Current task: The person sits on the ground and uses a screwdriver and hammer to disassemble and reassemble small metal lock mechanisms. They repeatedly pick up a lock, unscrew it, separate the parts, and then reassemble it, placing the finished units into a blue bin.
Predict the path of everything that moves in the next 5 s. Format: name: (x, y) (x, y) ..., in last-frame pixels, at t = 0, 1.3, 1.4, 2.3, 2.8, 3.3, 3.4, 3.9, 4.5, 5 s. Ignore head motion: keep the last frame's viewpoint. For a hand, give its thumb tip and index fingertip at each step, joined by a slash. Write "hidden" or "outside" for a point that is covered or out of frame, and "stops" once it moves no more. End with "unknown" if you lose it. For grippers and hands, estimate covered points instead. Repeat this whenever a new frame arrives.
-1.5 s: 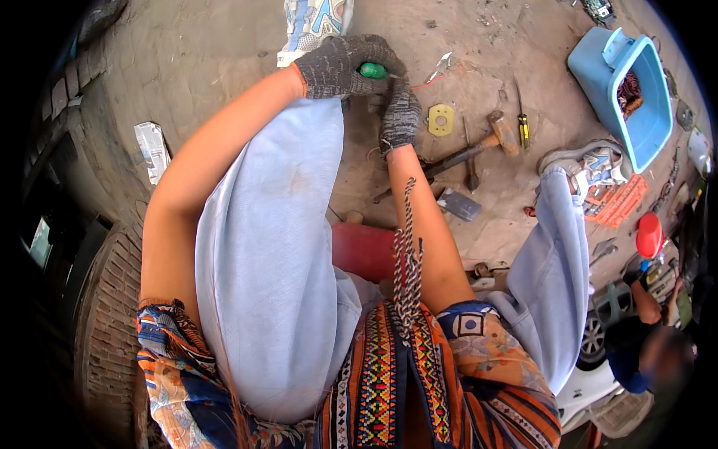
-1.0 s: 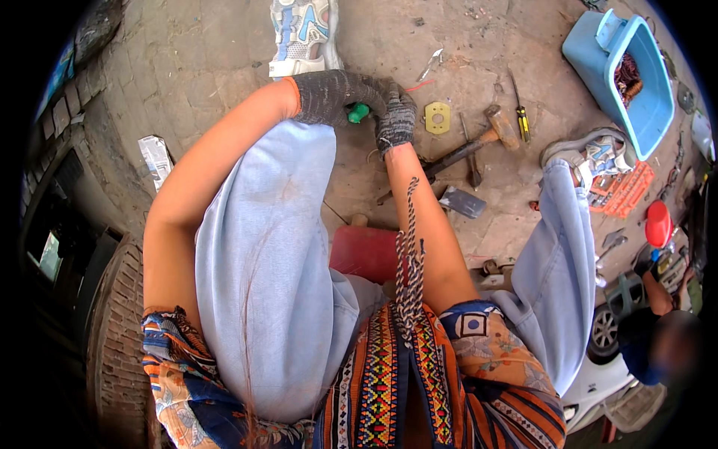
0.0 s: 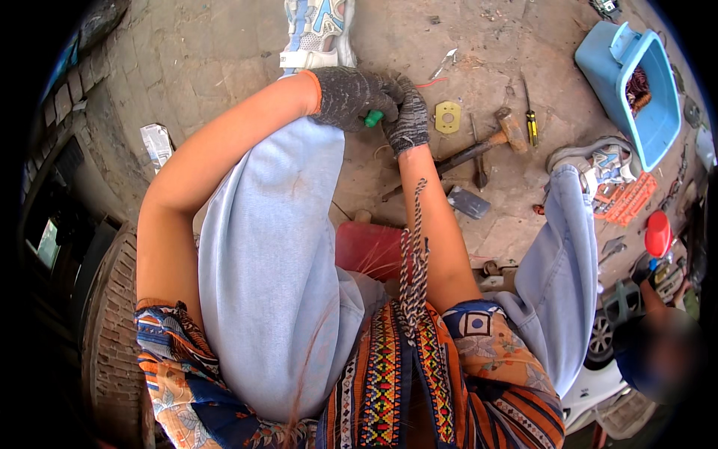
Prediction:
green-handled screwdriver: (374, 118) (376, 118) (376, 118) (397, 111) (403, 103) (424, 100) (423, 101) (426, 100) (417, 74) (383, 46)
wooden-handled hammer: (482, 146) (482, 146) (482, 146) (482, 146) (487, 147) (508, 167) (508, 170) (418, 159) (481, 154) (501, 139)
left hand: (358, 117)/(392, 115) (362, 118)/(393, 119) (363, 119)/(393, 119) (383, 105)/(415, 99) (389, 100)/(419, 94) (410, 104)/(432, 98) (409, 105)/(431, 98) (417, 112)/(440, 105) (411, 81)/(432, 65) (393, 52)/(408, 37)
right hand: (402, 79)/(389, 72) (404, 79)/(390, 73) (403, 80)/(390, 74) (426, 75)/(415, 72) (465, 147)/(481, 156) (486, 153)/(485, 153) (479, 161)/(478, 164) (428, 175)/(438, 170) (461, 158)/(468, 163) (484, 140)/(499, 142)

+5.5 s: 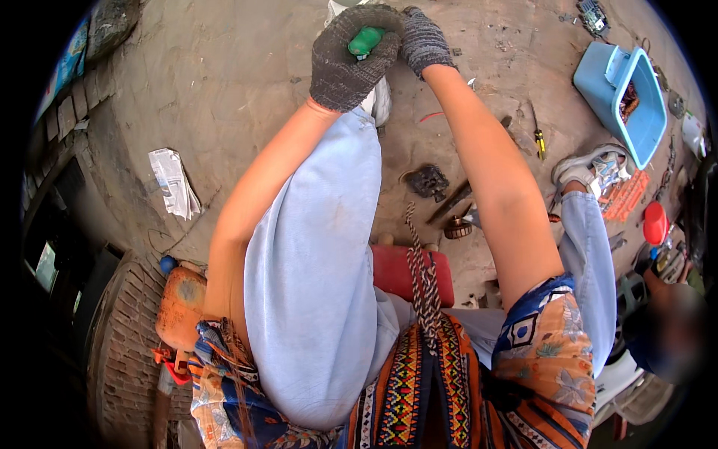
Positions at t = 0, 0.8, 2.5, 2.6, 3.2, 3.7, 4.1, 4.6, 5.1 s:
green-handled screwdriver: (366, 42) (396, 57) (412, 93) (415, 104) (428, 95) (428, 96) (429, 94) (432, 90) (433, 89)
left hand: (394, 35)/(398, 23) (419, 69)/(421, 49) (411, 98)/(431, 82) (408, 107)/(434, 94) (419, 68)/(418, 55) (419, 62)/(415, 53) (419, 56)/(414, 50) stops
right hand: (403, 33)/(402, 16) (451, 107)/(457, 100) (434, 84)/(431, 82) (432, 88)/(423, 87) (426, 101)/(415, 103) (429, 102)/(430, 103) (430, 99)/(431, 99) (435, 98)/(435, 102) (431, 94)/(430, 95)

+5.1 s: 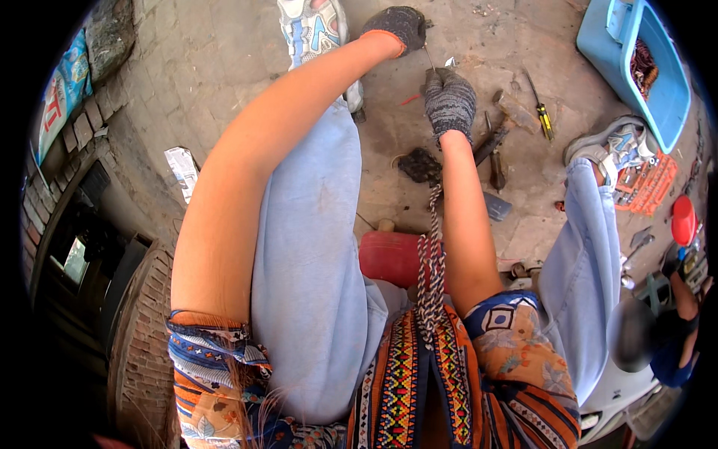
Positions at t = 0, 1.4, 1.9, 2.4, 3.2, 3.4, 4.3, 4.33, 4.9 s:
green-handled screwdriver: (433, 68) (473, 47) (501, 57) (428, 64) (484, 49) (492, 50) (496, 28) (489, 26) (400, 45)
small copper piece: hidden (444, 43) (433, 69) outside (417, 58) (422, 51) (390, 12) (386, 8) outside
left hand: (422, 38)/(415, 29) (431, 51)/(445, 20) (417, 87)/(438, 46) (359, 15)/outside (402, 77)/(413, 33) (406, 66)/(421, 27) (363, 16)/outside (358, 12)/outside (335, 2)/outside
right hand: (430, 74)/(432, 75) (455, 49)/(443, 39) (425, 71)/(444, 52) (445, 82)/(442, 55) (448, 59)/(423, 45) (459, 56)/(433, 39) (451, 37)/(463, 17) (452, 41)/(462, 17) (408, 94)/(404, 58)

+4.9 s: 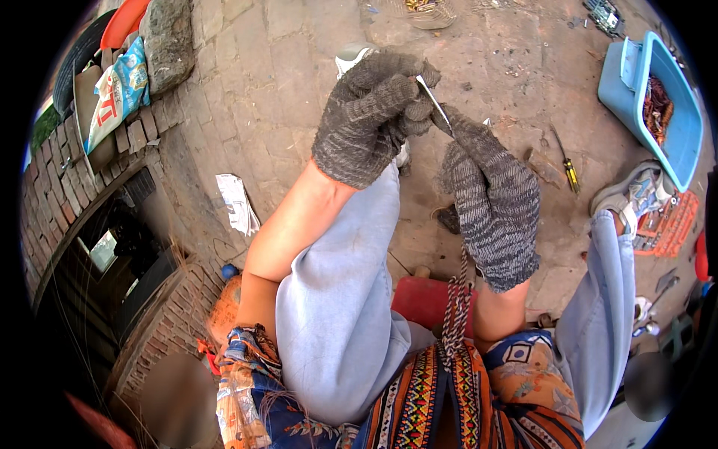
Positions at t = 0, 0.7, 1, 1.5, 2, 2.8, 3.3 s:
left hand: (401, 84)/(415, 63) (396, 73)/(417, 59) (403, 75)/(419, 61) (404, 81)/(420, 66) (402, 76)/(418, 65) (401, 81)/(420, 78) (400, 83)/(419, 83)
right hand: (453, 163)/(451, 132) (450, 155)/(454, 124) (445, 150)/(448, 122) (443, 153)/(442, 126) (447, 142)/(447, 120) (447, 150)/(447, 128) (439, 150)/(440, 127)

